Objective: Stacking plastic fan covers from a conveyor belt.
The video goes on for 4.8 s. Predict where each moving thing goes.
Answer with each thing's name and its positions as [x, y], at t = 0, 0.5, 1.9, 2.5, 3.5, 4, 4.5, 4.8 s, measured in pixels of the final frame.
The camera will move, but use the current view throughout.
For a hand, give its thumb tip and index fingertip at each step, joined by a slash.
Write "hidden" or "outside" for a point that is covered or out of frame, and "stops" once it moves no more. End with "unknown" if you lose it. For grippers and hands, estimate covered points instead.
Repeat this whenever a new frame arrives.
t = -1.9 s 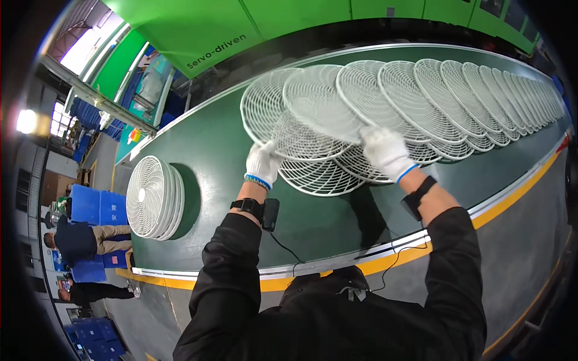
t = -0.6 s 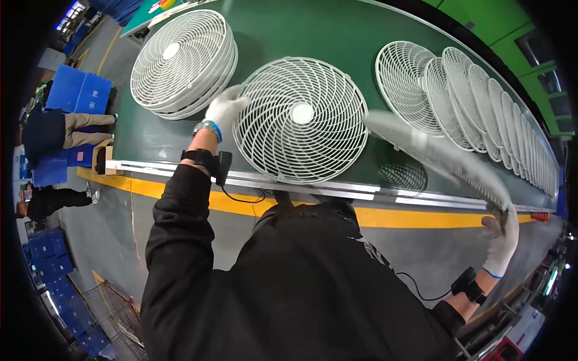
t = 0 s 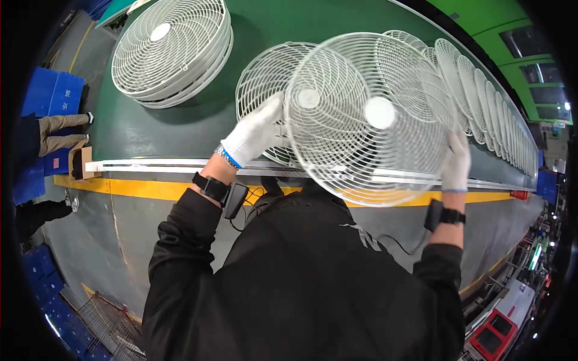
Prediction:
white plastic fan cover: [372, 117] [302, 87] [305, 93] [305, 98] [304, 100] [307, 100] stops
left hand: [275, 106]/[281, 99] [237, 107]/[236, 90] [245, 116]/[237, 97] [246, 121]/[238, 106] [247, 120]/[239, 109] [244, 122]/[237, 115] [245, 122]/[238, 113] [245, 119]/[239, 108]
right hand: [452, 134]/[450, 121] [368, 118]/[364, 108] [355, 143]/[354, 133] [352, 149]/[353, 142] [362, 132]/[372, 126] [365, 121]/[370, 128] stops

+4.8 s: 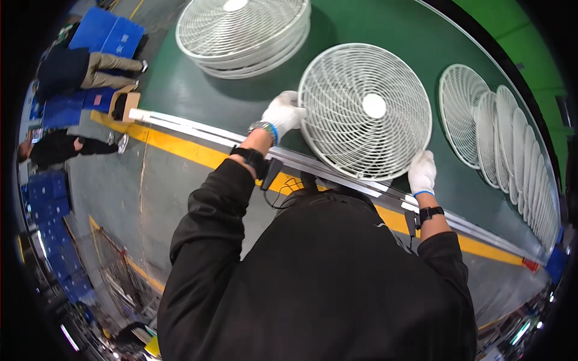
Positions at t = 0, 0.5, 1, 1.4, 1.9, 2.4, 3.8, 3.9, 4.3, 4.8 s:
white plastic fan cover: [367, 112] [364, 113] [365, 114] [365, 114] [364, 115] [367, 112] [440, 139] [443, 145] [445, 146] [436, 136]
white plastic fan cover: [368, 109] [365, 111] [366, 111] [368, 112] [368, 112] [372, 110] [481, 138] [485, 144] [479, 140] [451, 137]
left hand: [303, 112]/[299, 100] [304, 115]/[299, 105] [303, 116]/[299, 105] [301, 113]/[298, 108] [296, 112]/[291, 106] [303, 90]/[304, 97] [357, 81]/[353, 57] [378, 94]/[372, 71] [392, 96]/[383, 63] [380, 98]/[371, 89]
right hand: [418, 148]/[419, 156] [421, 149]/[421, 158] [419, 154]/[418, 158] [419, 149]/[418, 157] [417, 150]/[418, 157] [419, 148]/[416, 152] [487, 183]/[499, 166] [489, 176]/[500, 158] [485, 188]/[492, 160] [477, 163]/[473, 149]

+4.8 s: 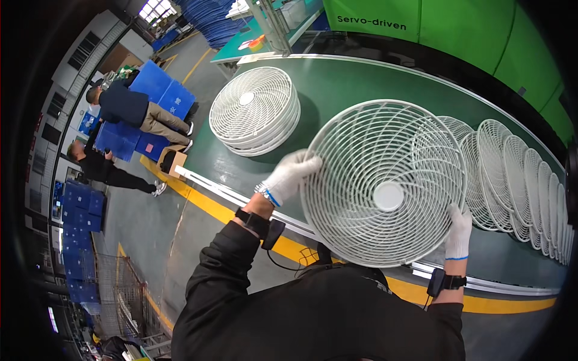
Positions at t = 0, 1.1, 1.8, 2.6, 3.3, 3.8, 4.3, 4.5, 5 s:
white plastic fan cover: [386, 187] [251, 111] [254, 111] hidden hidden hidden hidden hidden hidden
white plastic fan cover: [386, 182] [247, 102] stops
left hand: [322, 163]/[323, 159] [244, 126]/[252, 136] [271, 144]/[263, 131] [310, 172]/[307, 165] [301, 219]/[298, 211] [301, 203]/[302, 202] [247, 178]/[246, 177] [246, 165]/[247, 164] [371, 196]/[373, 192]
right hand: [447, 206]/[446, 194] [394, 275]/[389, 278] [379, 267]/[381, 266] [394, 252]/[392, 250] [379, 221]/[377, 221] [394, 241]/[391, 240] [387, 272]/[384, 276] [392, 279]/[388, 282] [451, 255]/[458, 245]

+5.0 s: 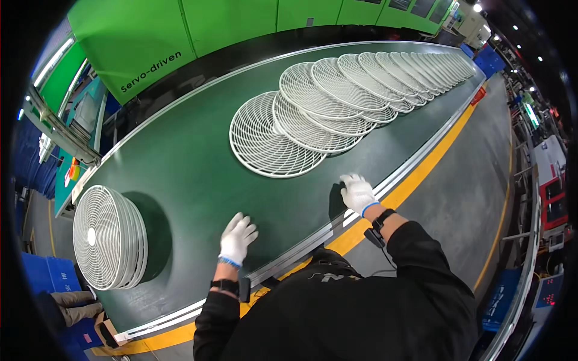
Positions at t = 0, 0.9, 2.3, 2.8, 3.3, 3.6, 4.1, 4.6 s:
white plastic fan cover: [271, 134] [251, 121] [228, 201] [233, 214] stops
white plastic fan cover: [316, 90] [324, 82] [357, 119] [258, 168] [230, 199] [232, 202] [262, 199] [251, 153]
left hand: [240, 220]/[240, 213] [220, 176]/[214, 169] [266, 240]/[256, 220] [234, 252]/[231, 234] [212, 253]/[201, 241] [217, 257]/[204, 246] [200, 233]/[186, 211] [234, 229]/[223, 215]
right hand: [345, 189]/[342, 177] [365, 95]/[363, 88] [401, 107]/[392, 102] [356, 145]/[342, 141] [306, 173]/[299, 162] [297, 184]/[291, 173] [281, 119]/[278, 95] [314, 111]/[305, 111]

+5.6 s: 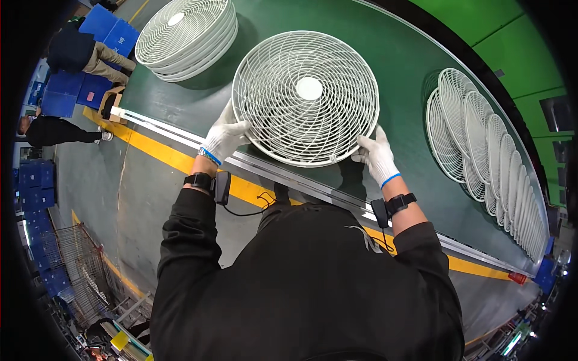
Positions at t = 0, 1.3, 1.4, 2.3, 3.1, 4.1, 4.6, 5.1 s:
white plastic fan cover: [305, 105] [308, 106] [308, 105] [309, 106] [308, 106] [308, 104] [332, 82] [367, 97]
white plastic fan cover: [307, 96] [308, 102] [308, 101] [310, 104] [308, 105] [309, 103] [331, 79] [365, 62]
left hand: [249, 123]/[243, 93] [252, 124]/[251, 108] [252, 125]/[252, 109] [251, 125]/[247, 114] [249, 126]/[245, 125] [249, 126]/[247, 120] [242, 92]/[258, 90] [244, 35]/[266, 31]
right hand: [358, 140]/[363, 128] [356, 145]/[360, 134] [356, 145]/[360, 133] [369, 116]/[374, 116] [369, 114]/[375, 120] [371, 114]/[369, 121] [402, 132]/[402, 118] [420, 146]/[427, 125]

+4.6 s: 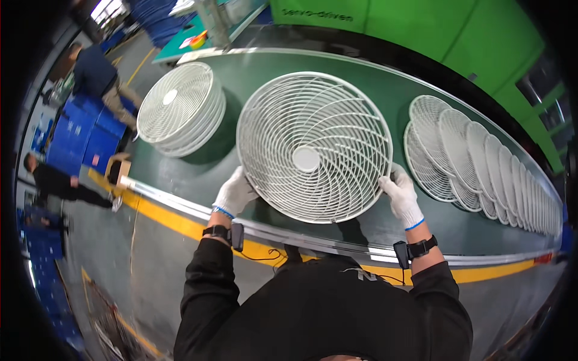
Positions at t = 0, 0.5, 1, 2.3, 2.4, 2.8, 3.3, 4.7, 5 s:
white plastic fan cover: [312, 152] [327, 160] [336, 168] [379, 189] [381, 188] [381, 170] [351, 166] [181, 116] [195, 122]
white plastic fan cover: [313, 144] [336, 127] [343, 138] [381, 169] [382, 167] [380, 164] [352, 157] [177, 110] [190, 116]
left hand: [241, 167]/[254, 163] [234, 121]/[252, 112] [248, 123]/[257, 115] [311, 174]/[310, 155] [310, 173]/[308, 156] [314, 156]/[311, 155] [300, 178]/[306, 173] [132, 136]/[143, 133] [150, 144]/[157, 146]
right hand: [383, 177]/[381, 164] [399, 186]/[402, 165] [409, 177]/[415, 166] [448, 187]/[462, 172] [453, 186]/[466, 170] [437, 192]/[439, 180] [423, 180]/[414, 180] [313, 249]/[312, 254] [339, 303]/[340, 304]

